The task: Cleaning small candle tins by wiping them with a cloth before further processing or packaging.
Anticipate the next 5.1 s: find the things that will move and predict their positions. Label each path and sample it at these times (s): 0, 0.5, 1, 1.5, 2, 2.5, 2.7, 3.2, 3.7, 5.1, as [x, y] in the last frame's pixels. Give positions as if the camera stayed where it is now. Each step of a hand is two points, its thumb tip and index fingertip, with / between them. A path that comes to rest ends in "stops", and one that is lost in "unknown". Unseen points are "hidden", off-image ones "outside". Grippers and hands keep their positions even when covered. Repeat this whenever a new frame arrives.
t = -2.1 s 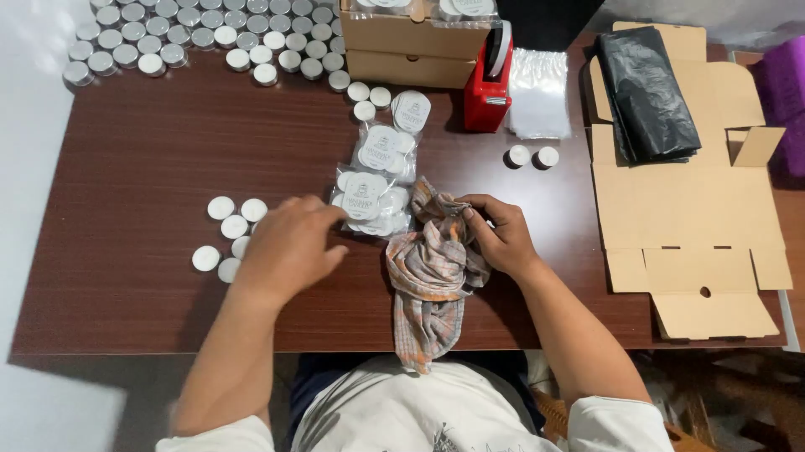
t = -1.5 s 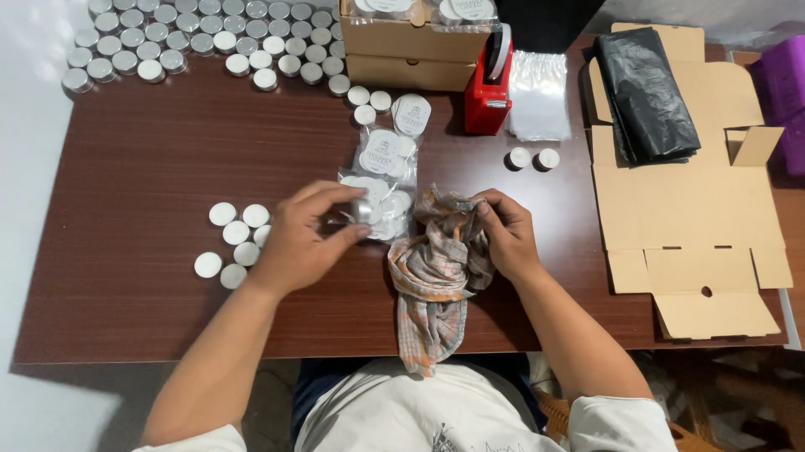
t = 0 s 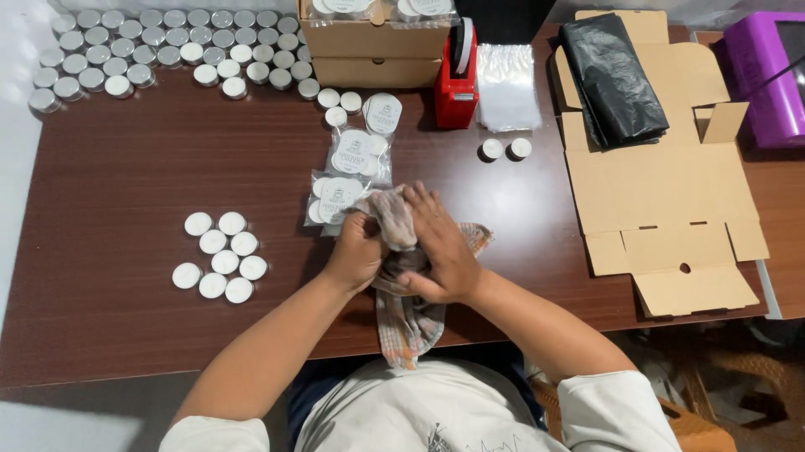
left hand: [413, 225]/[411, 218] [409, 219]/[408, 210] [419, 232]/[416, 220] [426, 257]/[419, 242] [429, 244]/[426, 224] [412, 231]/[410, 214] [409, 229]/[408, 216] [407, 225]/[407, 209] [406, 227]/[404, 215] [407, 221]/[410, 215]
right hand: [396, 282]/[402, 204] [400, 271]/[406, 202] [400, 290]/[399, 223] [423, 295]/[405, 254] [420, 303]/[399, 258] [402, 295]/[393, 227] [403, 280]/[403, 210] [405, 264]/[408, 196] [400, 302]/[399, 222] [403, 311]/[403, 223]

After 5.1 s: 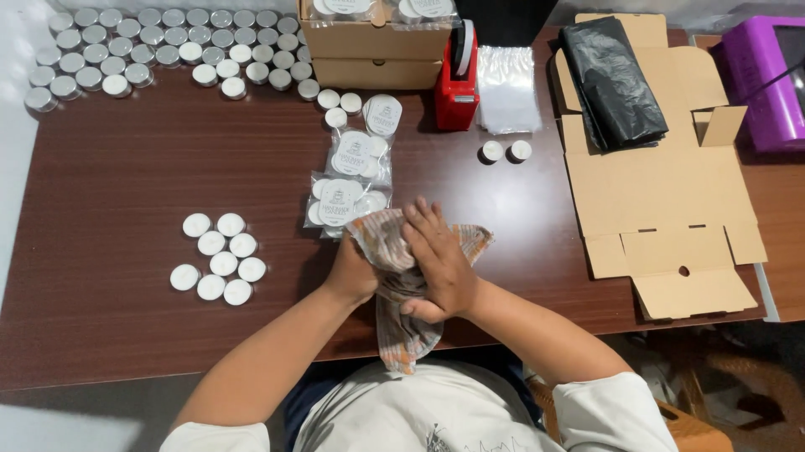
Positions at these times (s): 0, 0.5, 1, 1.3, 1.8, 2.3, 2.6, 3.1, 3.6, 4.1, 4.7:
left hand: [406, 223]/[409, 218] [398, 227]/[397, 216] [411, 225]/[405, 220] [412, 230]/[410, 221] [404, 225]/[402, 217] [408, 228]/[407, 219] [411, 228]/[409, 219] [419, 242]/[415, 234] [421, 239]/[415, 231] [418, 237]/[410, 227] [412, 236]/[405, 226]
right hand: [402, 314]/[402, 225] [405, 291]/[402, 210] [406, 283]/[404, 206] [404, 278]/[407, 200] [402, 293]/[405, 212] [400, 313]/[400, 227] [399, 309]/[398, 224] [416, 280]/[404, 215] [428, 284]/[408, 238] [427, 268]/[408, 222] [408, 286]/[399, 222]

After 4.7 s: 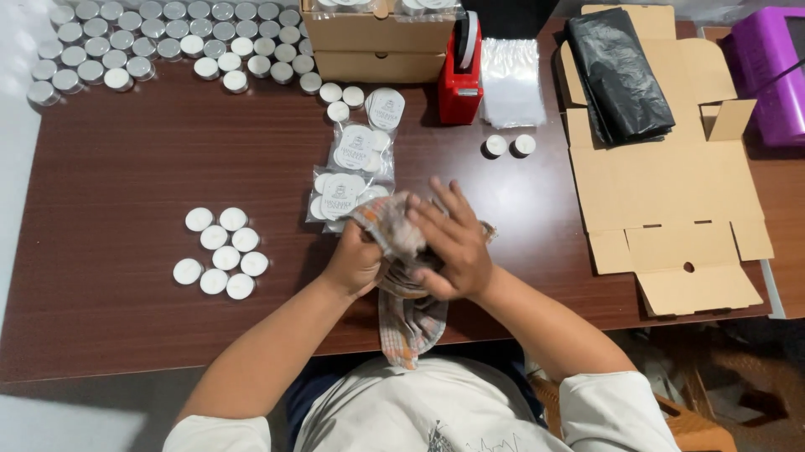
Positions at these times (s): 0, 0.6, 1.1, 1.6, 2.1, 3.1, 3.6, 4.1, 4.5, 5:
gray and orange plaid cloth: [406, 272] [405, 274] [410, 276] [406, 270] [405, 271] [412, 276] [439, 250] [411, 271] stops
left hand: [416, 233]/[409, 223] [416, 229]/[412, 220] [420, 230]/[414, 223] [422, 234]/[418, 223] [409, 225]/[407, 217] [425, 238]/[428, 223] [413, 236]/[416, 210] [406, 217]/[405, 207] [420, 229]/[419, 227] [404, 217]/[408, 217]
right hand: [412, 283]/[403, 219] [403, 294]/[402, 222] [406, 294]/[408, 211] [407, 280]/[412, 199] [409, 293]/[408, 216] [424, 259]/[407, 219] [503, 183]/[481, 211] [421, 266]/[406, 219] [428, 240]/[412, 197] [425, 250]/[410, 205]

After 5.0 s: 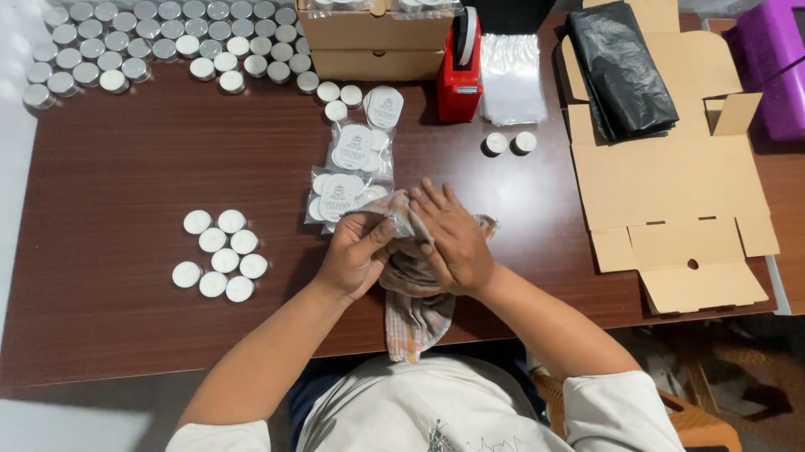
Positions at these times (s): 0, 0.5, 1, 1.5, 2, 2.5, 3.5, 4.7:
small white candle tin: [398, 223] [409, 221] [403, 218] [397, 215] hidden hidden [413, 229] [414, 237]
left hand: [401, 217]/[405, 217] [416, 238]/[409, 200] [427, 253]/[410, 194] [407, 229]/[400, 190] [403, 227]/[403, 201] [403, 226]/[407, 201] [422, 239]/[420, 217] [430, 248]/[415, 222]
right hand: [422, 250]/[407, 204] [481, 220]/[463, 203] [437, 244]/[413, 226] [423, 256]/[404, 230] [406, 283]/[398, 218] [415, 252]/[398, 221] [418, 246]/[413, 215] [412, 251]/[412, 226]

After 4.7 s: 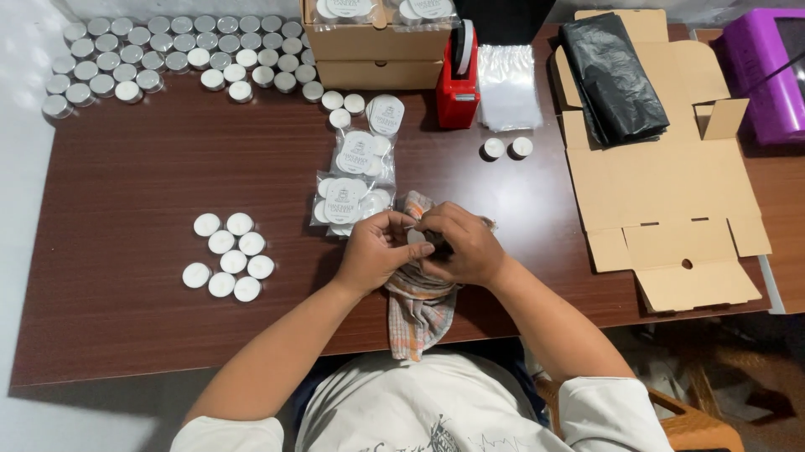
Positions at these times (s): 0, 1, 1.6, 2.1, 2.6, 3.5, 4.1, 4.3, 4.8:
gray and orange plaid cloth: [420, 285] [427, 269] [421, 274] [418, 273] [418, 272] [424, 263] [416, 259] stops
small white candle tin: [416, 237] [468, 151] stops
small white candle tin: [206, 225] [206, 225] [206, 225] [206, 225] [204, 225] [426, 208] [411, 211] [406, 212] [394, 203]
left hand: [431, 248]/[417, 223] [432, 250]/[421, 240] [420, 234]/[420, 226] [377, 232]/[383, 221] [216, 228]/[212, 210] [430, 218]/[428, 190] [408, 214]/[413, 201] [407, 217]/[407, 201] [396, 207]/[401, 197]
right hand: [414, 251]/[414, 226] [468, 171]/[463, 156] [425, 238]/[419, 221] [418, 230]/[411, 221] [411, 236]/[419, 235] [469, 194]/[450, 203] [403, 274]/[406, 201] [405, 260]/[406, 194] [401, 289]/[401, 230]

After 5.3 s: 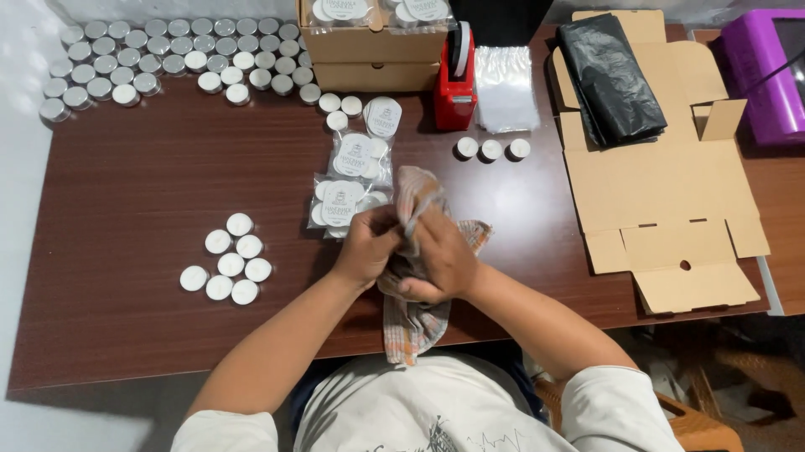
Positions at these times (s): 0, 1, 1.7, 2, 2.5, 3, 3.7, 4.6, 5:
left hand: [417, 222]/[419, 213] [424, 237]/[418, 208] [403, 219]/[406, 204] [404, 219]/[408, 206] [396, 217]/[403, 206] [407, 214]/[412, 204] [408, 221]/[414, 207] [402, 219]/[393, 198] [409, 225]/[394, 200]
right hand: [395, 287]/[395, 214] [428, 235]/[412, 211] [415, 245]/[405, 221] [414, 236]/[405, 208] [414, 245]/[405, 219] [405, 287]/[404, 219] [404, 273]/[407, 196] [427, 241]/[413, 230] [430, 237]/[423, 241]

